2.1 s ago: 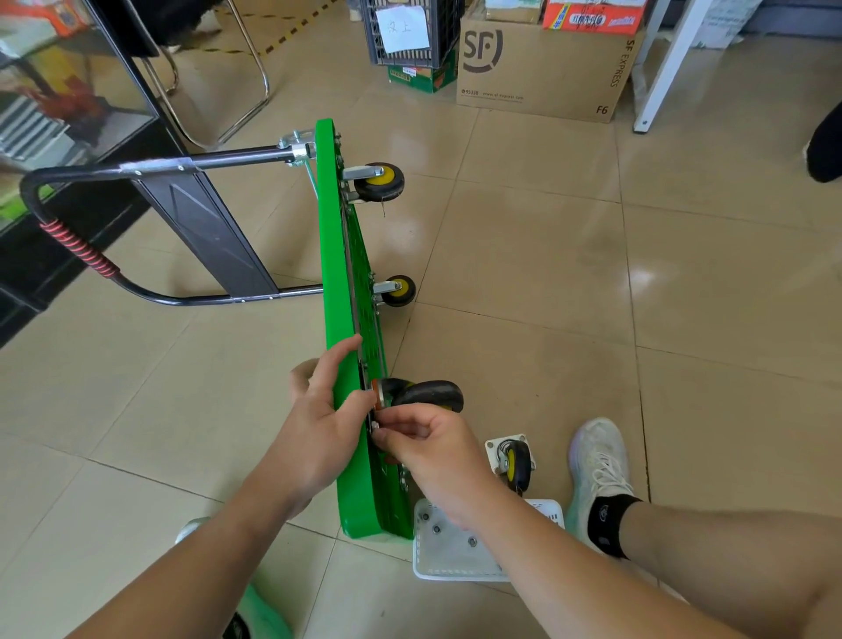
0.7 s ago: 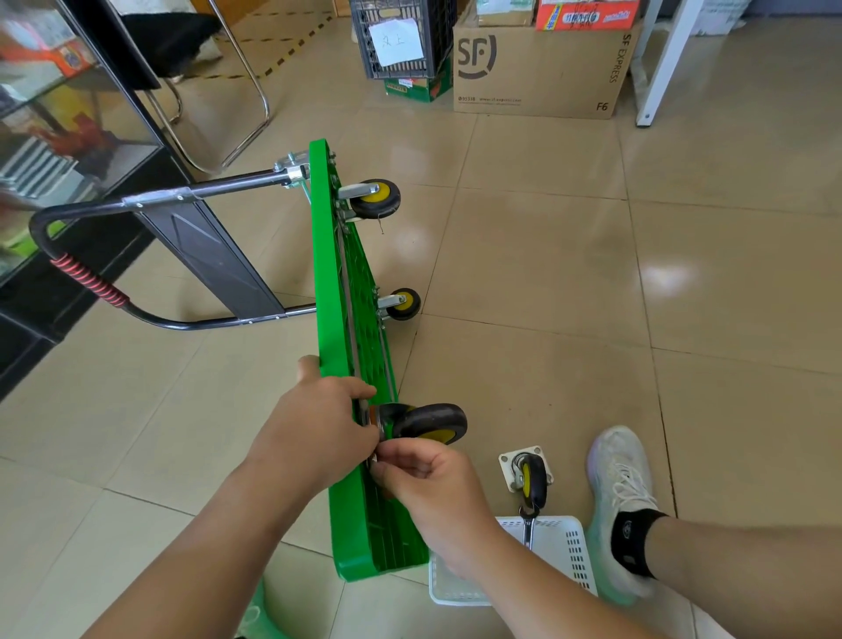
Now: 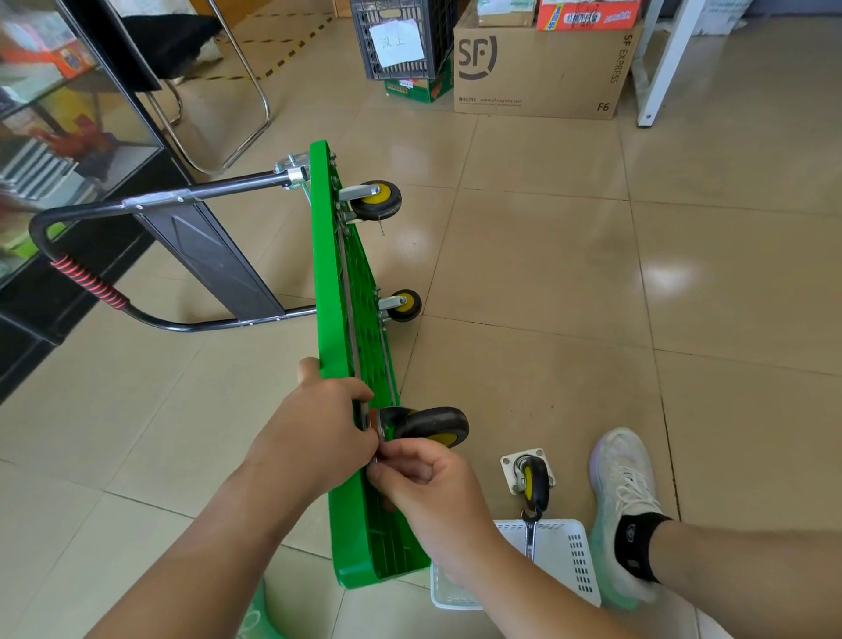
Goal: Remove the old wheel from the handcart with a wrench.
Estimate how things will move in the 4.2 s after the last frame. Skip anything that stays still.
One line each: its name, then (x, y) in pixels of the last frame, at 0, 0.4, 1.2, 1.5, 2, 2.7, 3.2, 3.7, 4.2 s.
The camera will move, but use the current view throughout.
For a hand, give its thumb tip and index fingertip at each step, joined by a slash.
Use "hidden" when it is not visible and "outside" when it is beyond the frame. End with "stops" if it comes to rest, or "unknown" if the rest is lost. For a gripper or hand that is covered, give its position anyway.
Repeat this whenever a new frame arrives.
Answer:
small steel nut: (376, 457) (376, 456) (379, 453) (379, 452) (378, 452) (376, 454) (438, 487) (493, 554) (491, 538)
right hand: (369, 469)/(374, 451) (369, 467)/(375, 461) (369, 463)/(374, 456) (369, 465)/(374, 457) (370, 463)/(375, 452) (370, 464)/(372, 453) (429, 505)/(436, 485) (486, 571)/(488, 554) (475, 483)/(484, 460)

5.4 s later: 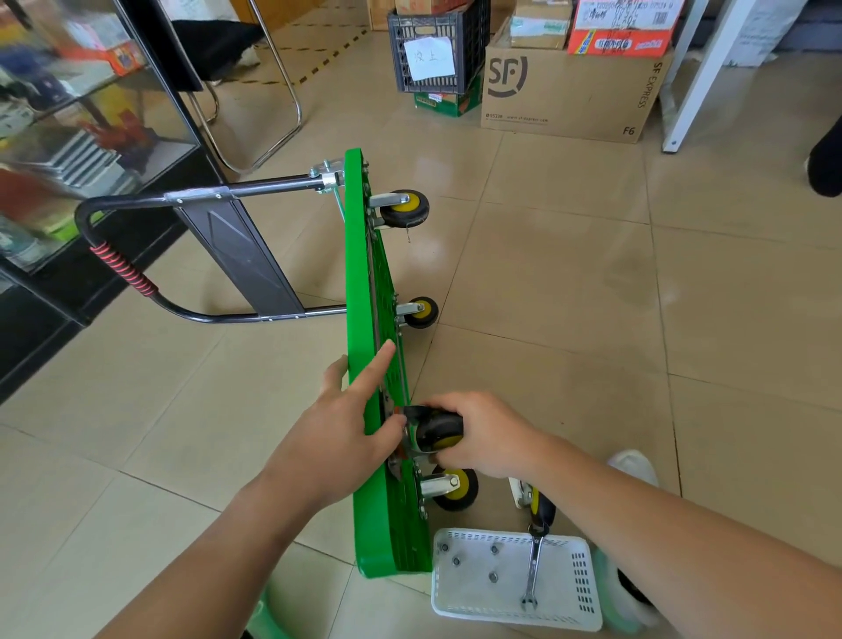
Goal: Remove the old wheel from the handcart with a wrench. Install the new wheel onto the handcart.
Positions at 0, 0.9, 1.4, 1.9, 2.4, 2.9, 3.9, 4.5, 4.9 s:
old black and yellow caster wheel: (432, 430) (429, 427) (451, 422) (479, 410) (483, 410) (493, 395) (498, 417) stops
new black and yellow caster wheel: (537, 502) (537, 502) (537, 502) (537, 502) (537, 502) (537, 502) (536, 482) (534, 464) (536, 426)
left hand: (406, 411)/(391, 334) (380, 399)/(373, 347) (379, 399)/(372, 343) (379, 398)/(372, 344) (379, 398)/(375, 344) (382, 403)/(385, 342) (386, 402)/(384, 345) stops
right hand: (437, 457)/(413, 416) (440, 456)/(418, 422) (458, 452)/(436, 418) (470, 441)/(465, 410) (474, 436)/(483, 438) (488, 426)/(500, 427) (519, 487)/(543, 459) (523, 477)/(540, 449) (527, 450)/(554, 406)

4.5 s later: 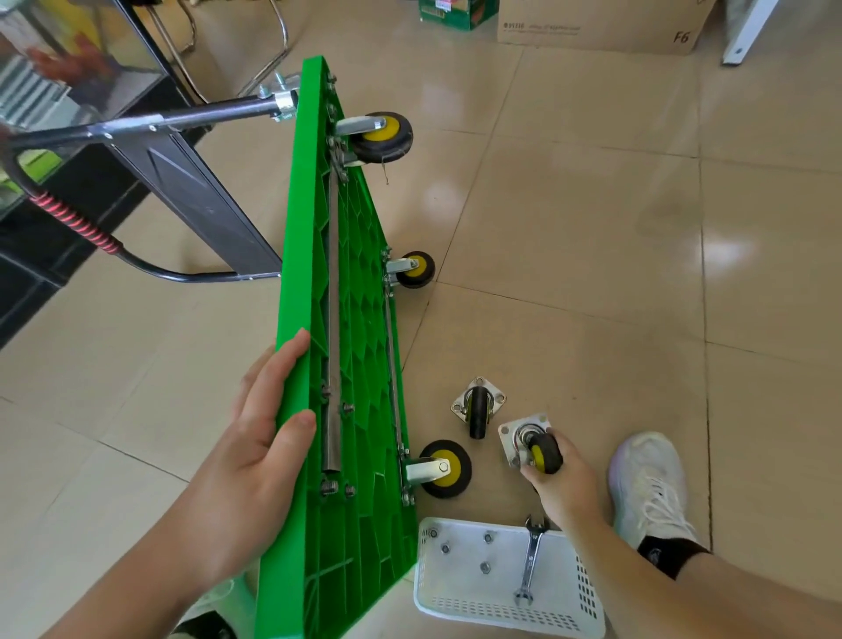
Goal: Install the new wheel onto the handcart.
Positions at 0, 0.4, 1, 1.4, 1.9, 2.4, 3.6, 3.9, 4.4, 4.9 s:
new black and yellow caster wheel: (537, 448) (535, 423) (467, 457) (460, 446) (433, 454) (417, 459) (404, 460) stops
left hand: (304, 413)/(312, 327) (311, 402)/(304, 328) (343, 429)/(293, 330) (349, 449)/(301, 332) (349, 460)/(300, 331) (341, 467)/(285, 320) (335, 504)/(339, 377) (325, 498)/(330, 385) (328, 498)/(325, 396) (328, 502)/(328, 394)
right hand: (522, 467)/(544, 434) (521, 456)/(557, 403) (484, 524)/(472, 411) (472, 505)/(462, 394) (443, 502)/(438, 401) (431, 497)/(421, 409) (417, 504)/(405, 414) (414, 505)/(403, 415) (411, 509)/(392, 419) (408, 508)/(391, 415)

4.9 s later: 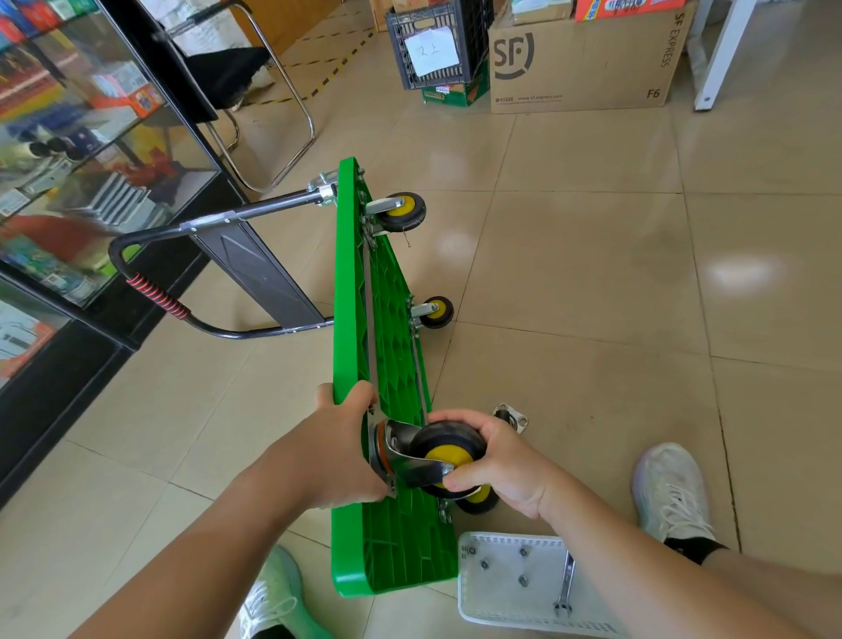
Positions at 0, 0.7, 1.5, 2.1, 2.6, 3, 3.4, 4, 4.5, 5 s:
new black and yellow caster wheel: (434, 456) (426, 447) (424, 440) (424, 440) (422, 441) (423, 441) (424, 441) (426, 442) stops
left hand: (385, 485)/(379, 406) (380, 483)/(377, 408) (383, 484)/(374, 412) (376, 488)/(380, 395) (380, 484)/(379, 387) (380, 446)/(382, 379) (379, 456)/(381, 400) (380, 451)/(378, 407) stops
right hand: (444, 492)/(426, 423) (438, 482)/(415, 418) (438, 471)/(405, 415) (442, 469)/(405, 414) (439, 470)/(404, 415) (438, 474)/(405, 416) (437, 477)/(407, 417) (436, 478)/(411, 413) (463, 478)/(449, 403) (511, 578)/(509, 554)

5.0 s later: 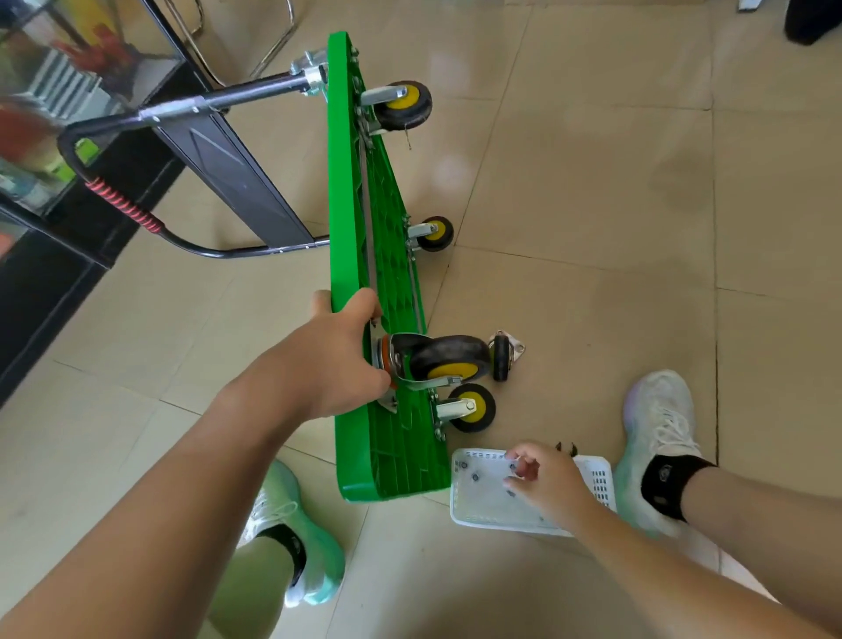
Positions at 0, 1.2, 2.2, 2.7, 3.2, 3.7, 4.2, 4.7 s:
small steel nut: (475, 477) (461, 442) (397, 405) stops
right hand: (506, 488)/(506, 468) (455, 454)/(455, 440) (396, 412)/(396, 394) (392, 403)/(395, 403) (398, 412)/(398, 403) (395, 398)/(397, 412) (399, 398)/(397, 414) (395, 405)/(394, 406)

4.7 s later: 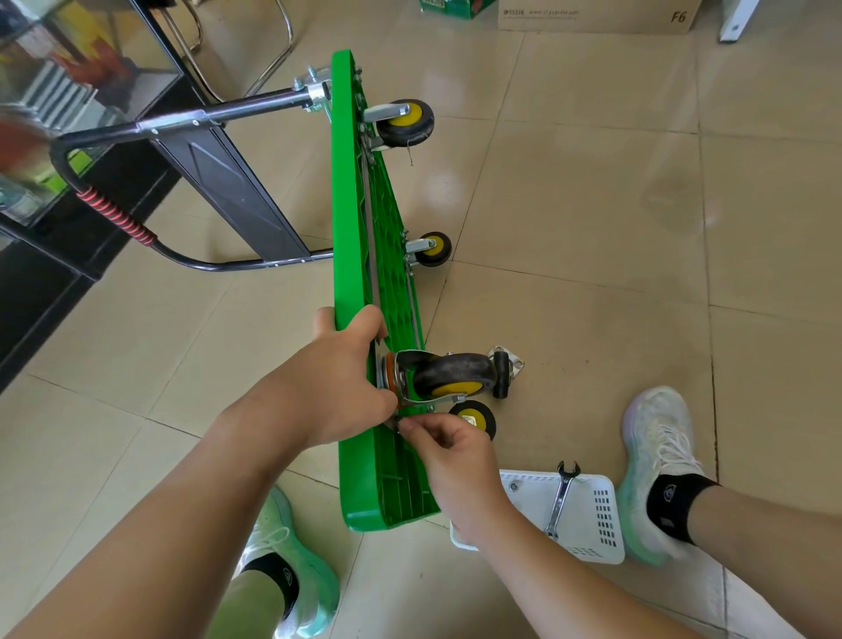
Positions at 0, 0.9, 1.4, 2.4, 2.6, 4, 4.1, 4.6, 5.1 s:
left hand: (386, 388)/(382, 338) (390, 384)/(388, 333) (390, 386)/(386, 335) (390, 385)/(384, 337) (390, 385)/(385, 335) (390, 390)/(386, 336) (389, 389)/(385, 336) (395, 385)/(395, 296) (387, 349)/(353, 276)
right hand: (400, 425)/(398, 426) (399, 428)/(396, 418) (399, 420)/(396, 419) (399, 424)/(397, 423) (399, 425)/(397, 421) (398, 427)/(398, 417) (397, 427)/(395, 420) (402, 424)/(399, 421) (462, 441)/(457, 435)

